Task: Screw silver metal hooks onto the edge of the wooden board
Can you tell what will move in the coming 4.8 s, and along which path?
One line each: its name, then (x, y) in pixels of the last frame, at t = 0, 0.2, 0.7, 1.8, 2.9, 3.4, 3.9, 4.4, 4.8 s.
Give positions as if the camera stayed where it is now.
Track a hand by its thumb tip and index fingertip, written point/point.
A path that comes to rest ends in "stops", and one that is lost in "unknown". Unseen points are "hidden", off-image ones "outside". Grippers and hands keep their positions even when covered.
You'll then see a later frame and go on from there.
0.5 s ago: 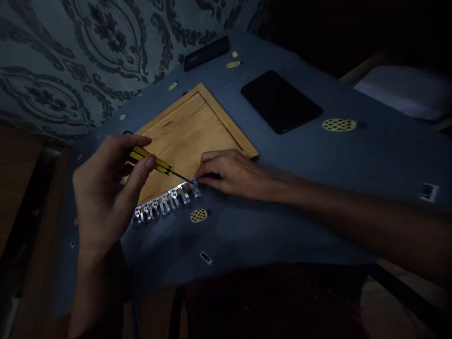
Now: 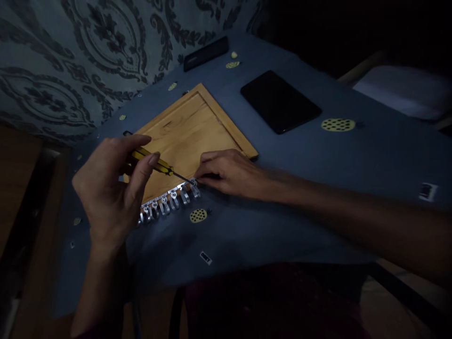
left hand: (156, 153)/(155, 141) (150, 158)/(150, 136) (153, 163)/(154, 135) (155, 154)/(142, 135) (156, 157)/(142, 134) (156, 159)/(144, 137) (158, 157)/(145, 142) (153, 160)/(149, 134) (149, 154)/(136, 132)

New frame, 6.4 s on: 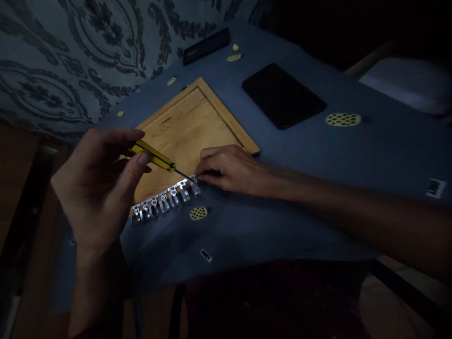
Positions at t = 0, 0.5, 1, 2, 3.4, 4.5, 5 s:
left hand: (151, 153)/(145, 130) (151, 157)/(140, 128) (155, 154)/(143, 132) (148, 154)/(135, 132) (157, 157)/(142, 130) (147, 155)/(132, 129) (149, 150)/(133, 132)

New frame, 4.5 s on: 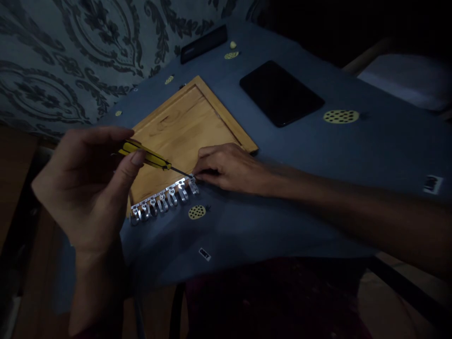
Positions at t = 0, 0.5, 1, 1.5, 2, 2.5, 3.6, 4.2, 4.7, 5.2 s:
left hand: (143, 154)/(126, 128) (144, 149)/(127, 131) (148, 155)/(132, 137) (151, 160)/(134, 134) (154, 158)/(144, 134) (153, 158)/(146, 133) (137, 154)/(115, 129) (147, 156)/(133, 132) stops

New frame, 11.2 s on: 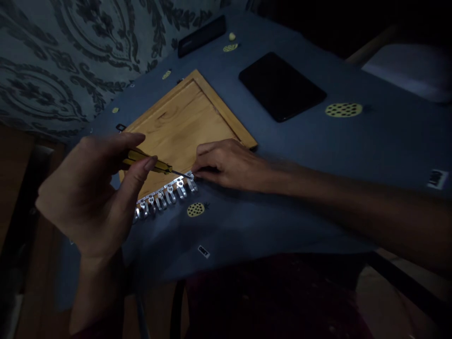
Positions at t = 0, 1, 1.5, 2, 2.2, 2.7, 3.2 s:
yellow-handled screwdriver: hidden hidden (148, 164) (73, 162) (40, 162) (24, 157) (96, 159)

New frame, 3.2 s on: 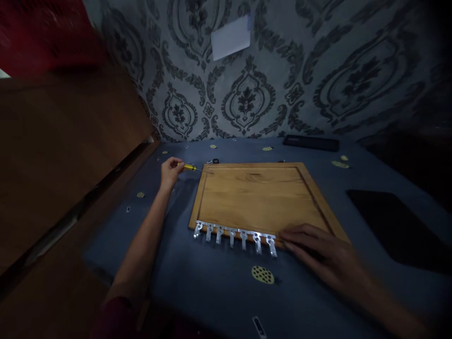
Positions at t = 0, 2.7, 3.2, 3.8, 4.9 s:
yellow-handled screwdriver: (194, 169) (215, 174) stops
silver metal hook: hidden (182, 152) (193, 142) (223, 169) (299, 259)
left hand: (187, 157)/(185, 154) (183, 149)/(183, 151) (191, 144)/(186, 143) (223, 168)/(224, 168) (312, 255)/(295, 252)
right hand: (289, 240)/(276, 240) (342, 284)/(356, 290) (346, 282)/(359, 291) outside (304, 287)/(293, 277)

